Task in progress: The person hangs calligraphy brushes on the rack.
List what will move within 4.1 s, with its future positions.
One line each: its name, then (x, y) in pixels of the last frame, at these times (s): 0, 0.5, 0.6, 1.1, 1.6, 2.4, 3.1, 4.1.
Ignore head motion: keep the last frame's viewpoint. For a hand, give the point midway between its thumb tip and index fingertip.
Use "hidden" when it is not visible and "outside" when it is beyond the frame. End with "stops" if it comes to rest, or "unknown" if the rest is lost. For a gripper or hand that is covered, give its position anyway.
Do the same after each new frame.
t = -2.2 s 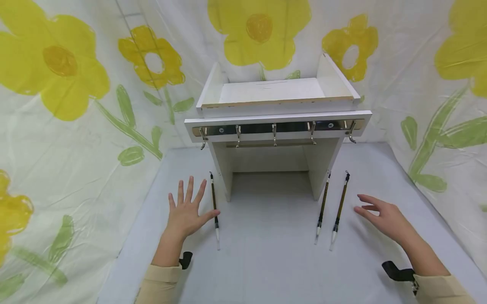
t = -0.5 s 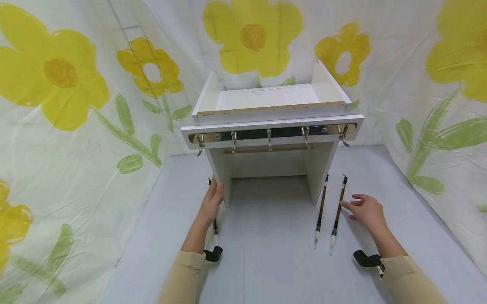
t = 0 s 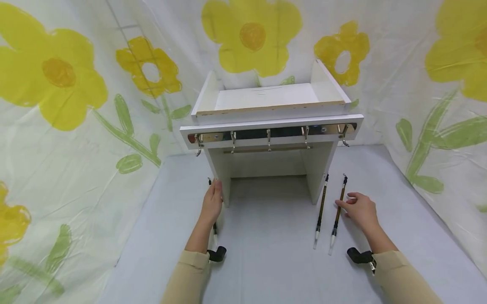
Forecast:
brown calligraphy brush: (339, 212) (340, 213) (340, 214) (345, 215) (347, 207) (350, 198) (354, 189) (331, 186)
right hand: (340, 199) (341, 200) (342, 200) (342, 200) (343, 193) (349, 180) (351, 175) (324, 180)

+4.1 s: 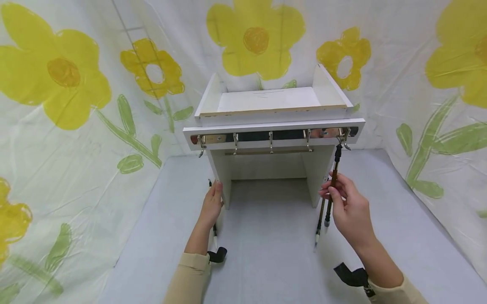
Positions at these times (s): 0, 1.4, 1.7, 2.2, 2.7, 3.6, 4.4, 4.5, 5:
brown calligraphy brush: (332, 189) (314, 198) (313, 198) (313, 197) (305, 183) (300, 183) stops
right hand: (325, 183) (305, 191) (305, 192) (304, 188) (300, 183) (335, 176) (323, 197) (322, 199) (321, 204)

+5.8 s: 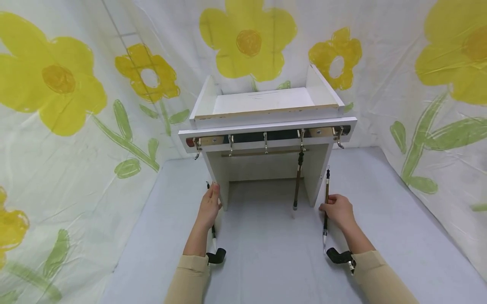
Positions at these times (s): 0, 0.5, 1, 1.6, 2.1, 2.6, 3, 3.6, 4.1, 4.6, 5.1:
brown calligraphy brush: (326, 211) (329, 204) (332, 200) (331, 197) (335, 191) (332, 192) (323, 196) (309, 199) (299, 201) (291, 203) (284, 207)
right hand: (322, 202) (326, 193) (329, 188) (328, 186) (332, 186) (329, 190) (319, 195) (303, 201) (295, 204) (287, 205) (280, 208)

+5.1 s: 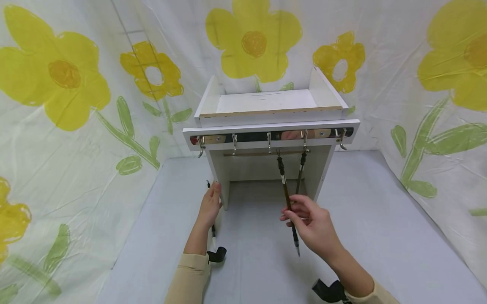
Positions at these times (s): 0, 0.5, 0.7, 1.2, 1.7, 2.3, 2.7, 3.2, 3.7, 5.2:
brown calligraphy brush: (288, 205) (285, 207) (285, 206) (282, 203) (275, 190) (271, 183) stops
left hand: (215, 181) (215, 181) (214, 181) (215, 181) (215, 181) (215, 180) (215, 180) (215, 181) (215, 181) (198, 188)
right hand: (282, 208) (278, 209) (277, 208) (275, 203) (269, 195) (269, 191) (285, 185) (316, 173) (330, 165) (320, 170)

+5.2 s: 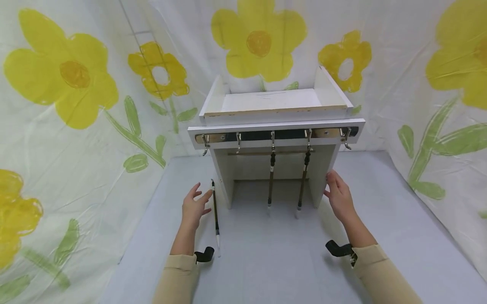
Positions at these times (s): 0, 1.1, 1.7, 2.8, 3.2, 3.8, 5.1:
brown calligraphy brush: (216, 215) (214, 216) (211, 213) (207, 195) (203, 190) (207, 184) (237, 191)
left hand: (202, 186) (208, 204) (202, 203) (202, 190) (199, 186) (204, 182) (240, 195)

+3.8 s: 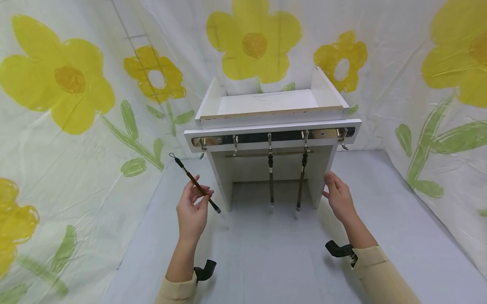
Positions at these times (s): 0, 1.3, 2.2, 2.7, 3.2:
brown calligraphy brush: (201, 189) (235, 195) (239, 198) (240, 192) (240, 188)
left hand: (202, 185) (237, 197) (241, 195) (241, 192) (242, 190)

